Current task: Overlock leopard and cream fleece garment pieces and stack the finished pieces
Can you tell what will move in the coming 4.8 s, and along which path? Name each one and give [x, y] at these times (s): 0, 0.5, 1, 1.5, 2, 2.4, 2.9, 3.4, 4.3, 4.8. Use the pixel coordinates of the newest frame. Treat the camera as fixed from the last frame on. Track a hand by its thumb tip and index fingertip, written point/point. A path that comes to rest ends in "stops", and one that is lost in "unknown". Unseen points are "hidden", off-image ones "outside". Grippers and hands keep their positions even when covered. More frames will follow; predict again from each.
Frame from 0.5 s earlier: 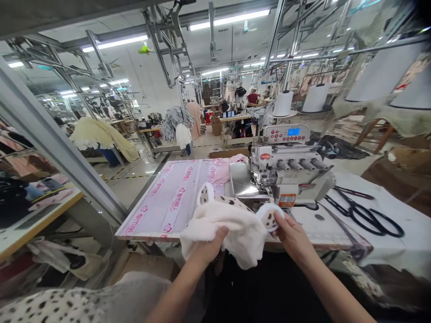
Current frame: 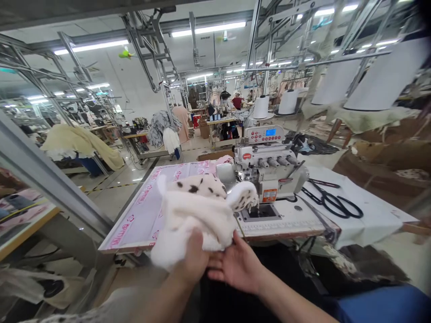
leopard and cream fleece hood with ears: [239, 240] [275, 254] [300, 317] [284, 299] [282, 263] [220, 255] [229, 249] [236, 251] [229, 225] [229, 225]
right hand: [232, 227]/[211, 239] [267, 250]/[272, 238] [294, 298]/[269, 273] [277, 281]/[263, 264] [297, 234]/[281, 219] [248, 301]/[240, 294] [256, 293]/[249, 293] [263, 309]/[261, 311] outside outside

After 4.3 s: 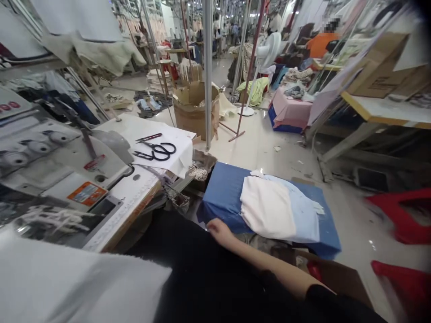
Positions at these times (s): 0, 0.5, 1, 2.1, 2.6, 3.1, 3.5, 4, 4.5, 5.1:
cream fleece lining piece: [268, 206] [270, 203] [211, 217] hidden hidden hidden hidden hidden hidden hidden
right hand: [213, 231]/[208, 228] [252, 207]/[254, 207] [204, 240]/[210, 237] unknown

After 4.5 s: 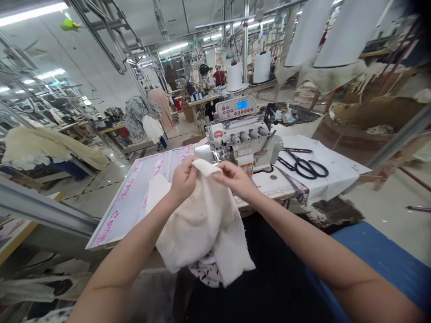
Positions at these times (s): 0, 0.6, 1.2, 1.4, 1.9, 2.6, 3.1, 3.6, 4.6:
cream fleece lining piece: [195, 217] [203, 216] [204, 209] [205, 208] [203, 208] [206, 208] [205, 210] [210, 209] [210, 207]
left hand: [196, 163]/[201, 164] [213, 164]/[212, 168] [216, 167]/[213, 171] [215, 168]/[213, 171] [217, 170]/[216, 170] [216, 169]/[212, 171] [214, 165]/[213, 164] [212, 164]/[212, 162] [211, 161]/[211, 164]
right hand: [214, 181]/[216, 183] [230, 221]/[225, 219] [225, 218]/[225, 224] [225, 220]/[225, 226] [226, 222]/[227, 226] [225, 169]/[227, 171] [227, 165]/[227, 167] [227, 163]/[227, 166] [235, 207]/[245, 215]

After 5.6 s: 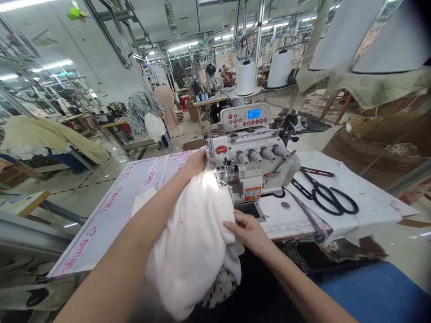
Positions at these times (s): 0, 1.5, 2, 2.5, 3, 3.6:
leopard and cream fleece hood with ears: [221, 283] [199, 269] outside outside outside outside
cream fleece lining piece: [192, 238] [203, 204] [182, 244] [197, 255] [199, 258] [200, 259]
left hand: [207, 158]/[212, 156] [178, 191]/[177, 182] outside outside outside outside
right hand: [225, 222]/[224, 228] [237, 274]/[230, 259] [191, 309]/[188, 288] outside outside outside

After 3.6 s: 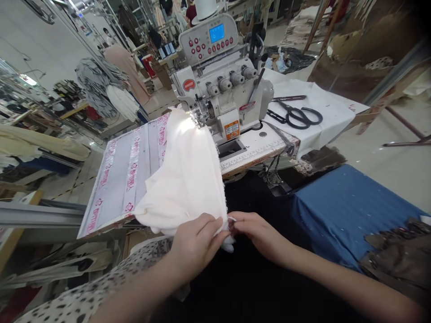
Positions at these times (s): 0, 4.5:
leopard and cream fleece hood with ears: [228, 242] [171, 174]
cream fleece lining piece: [187, 179] [163, 140]
left hand: [221, 231]/[225, 223] [197, 207]/[202, 216]
right hand: [232, 227]/[229, 237] [208, 147]/[208, 142]

